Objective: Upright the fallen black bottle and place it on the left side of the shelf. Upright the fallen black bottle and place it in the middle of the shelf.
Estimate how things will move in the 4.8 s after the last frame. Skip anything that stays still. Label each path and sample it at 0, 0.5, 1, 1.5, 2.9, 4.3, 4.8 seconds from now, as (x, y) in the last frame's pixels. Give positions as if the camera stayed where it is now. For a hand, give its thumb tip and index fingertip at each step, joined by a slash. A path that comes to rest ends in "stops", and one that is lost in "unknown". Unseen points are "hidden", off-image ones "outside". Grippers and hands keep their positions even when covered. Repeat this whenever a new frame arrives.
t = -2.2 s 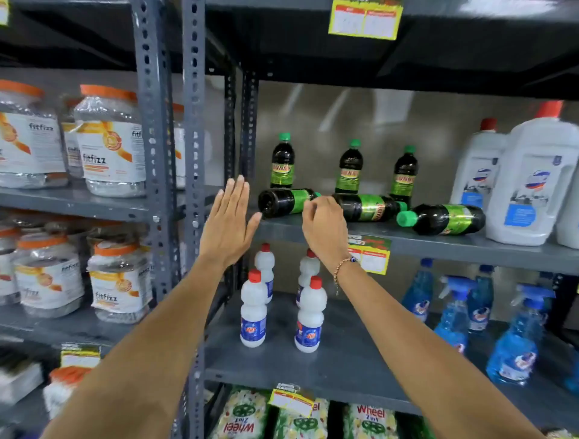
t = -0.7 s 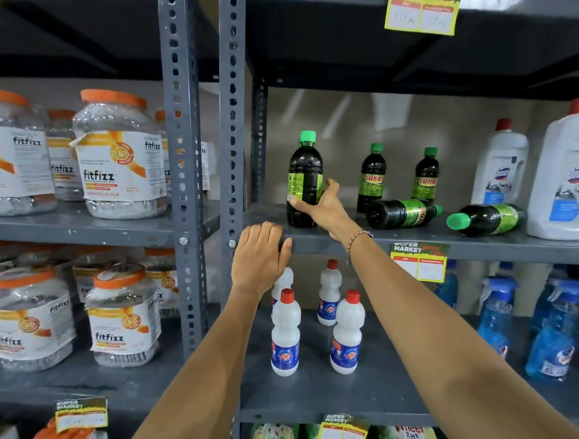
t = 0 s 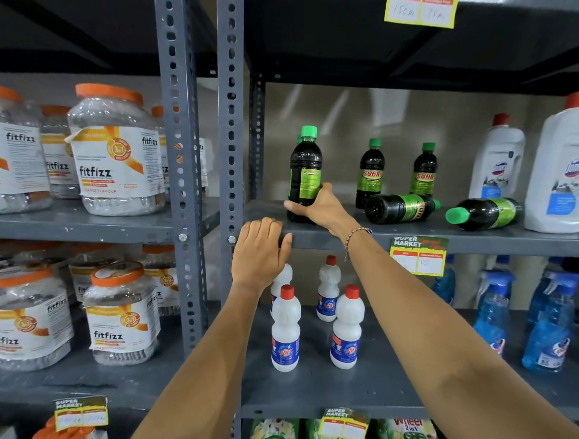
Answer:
left hand: (285, 231)/(273, 230) (287, 229)/(273, 230) (286, 230)/(273, 230) (289, 230)/(274, 230) (304, 209)/(295, 196) (367, 230)/(355, 230) (365, 239)/(351, 232)
right hand: (285, 206)/(312, 192) (288, 211)/(314, 194) (286, 214)/(315, 196) (285, 213)/(318, 195) (317, 211)/(316, 202) (399, 176)/(435, 187) (389, 182)/(403, 191)

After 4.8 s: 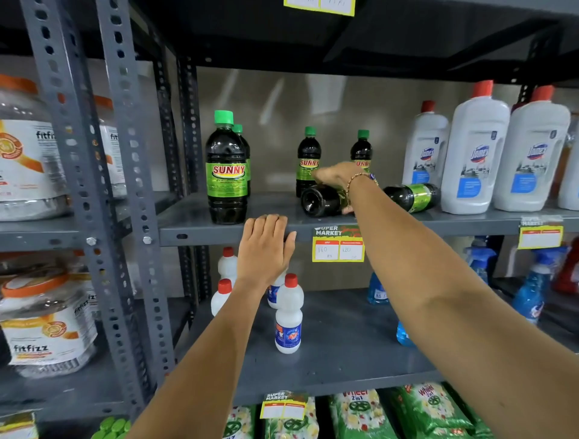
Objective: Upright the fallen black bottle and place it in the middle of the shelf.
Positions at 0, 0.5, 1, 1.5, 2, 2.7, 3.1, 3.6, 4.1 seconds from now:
black Sunny bottle with green cap: (333, 199) (329, 198) (308, 169) (312, 170) (317, 170) stops
left hand: (288, 231)/(277, 224) (290, 230)/(278, 222) (288, 230)/(278, 222) (292, 221)/(281, 228) (292, 221)/(281, 229) (292, 222)/(281, 227) (293, 222)/(282, 227) (296, 210)/(283, 221) (317, 211)/(309, 200)
right hand: (314, 172)/(332, 180) (309, 186)/(333, 171) (296, 188)/(321, 177) (303, 194)/(333, 175) (302, 203)/(334, 178) (307, 203)/(331, 186) (308, 206)/(330, 187) (311, 203)/(331, 190) (326, 204)/(326, 195)

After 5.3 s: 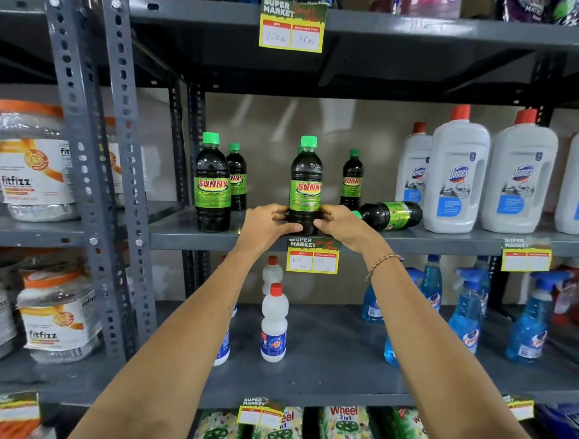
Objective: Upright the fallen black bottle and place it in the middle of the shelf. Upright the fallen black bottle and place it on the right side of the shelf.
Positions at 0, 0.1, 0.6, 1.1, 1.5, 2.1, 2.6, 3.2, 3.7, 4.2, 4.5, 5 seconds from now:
black Sunny bottle with green cap: (389, 215) (389, 215) (389, 215) (379, 216) (380, 218) (380, 186) (381, 188) (376, 189) stops
left hand: (301, 225)/(289, 212) (292, 213)/(282, 212) (358, 242)/(350, 237) (360, 237)/(343, 235) (359, 236)/(344, 241) (361, 237)/(345, 239) stops
right hand: (317, 224)/(312, 212) (326, 219)/(321, 209) (416, 205)/(401, 193) (401, 228)/(387, 198) (393, 234)/(380, 206) (368, 194)/(387, 186) (374, 220)/(382, 202) (365, 222)/(384, 204) (369, 226)/(383, 203) (363, 223)/(387, 200) (362, 225)/(381, 206) (359, 223)/(383, 208)

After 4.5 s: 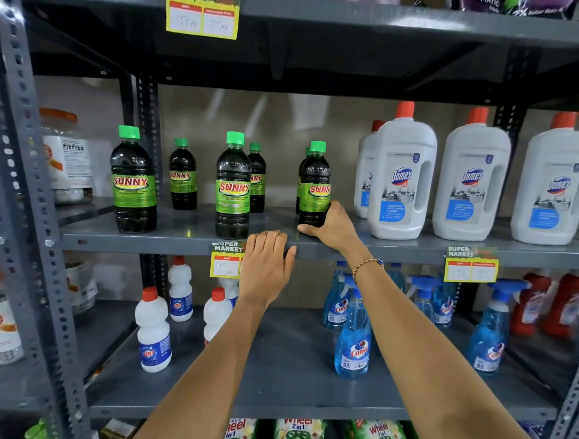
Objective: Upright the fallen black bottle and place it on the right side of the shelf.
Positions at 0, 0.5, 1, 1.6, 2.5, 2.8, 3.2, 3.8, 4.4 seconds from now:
left hand: (290, 245)/(280, 239) (290, 245)/(280, 240) (290, 245)/(281, 240) (294, 219)/(276, 224) (312, 231)/(301, 216) (312, 231)/(302, 217) (311, 230)/(303, 216) (208, 195)/(199, 192) (228, 221)/(229, 215)
right hand: (299, 229)/(325, 209) (295, 227)/(327, 210) (299, 227)/(319, 213) (307, 219)/(325, 211) (324, 225)/(327, 212) (325, 226)/(327, 213) (325, 227)/(327, 215) (259, 218)/(262, 212) (235, 223)/(240, 213)

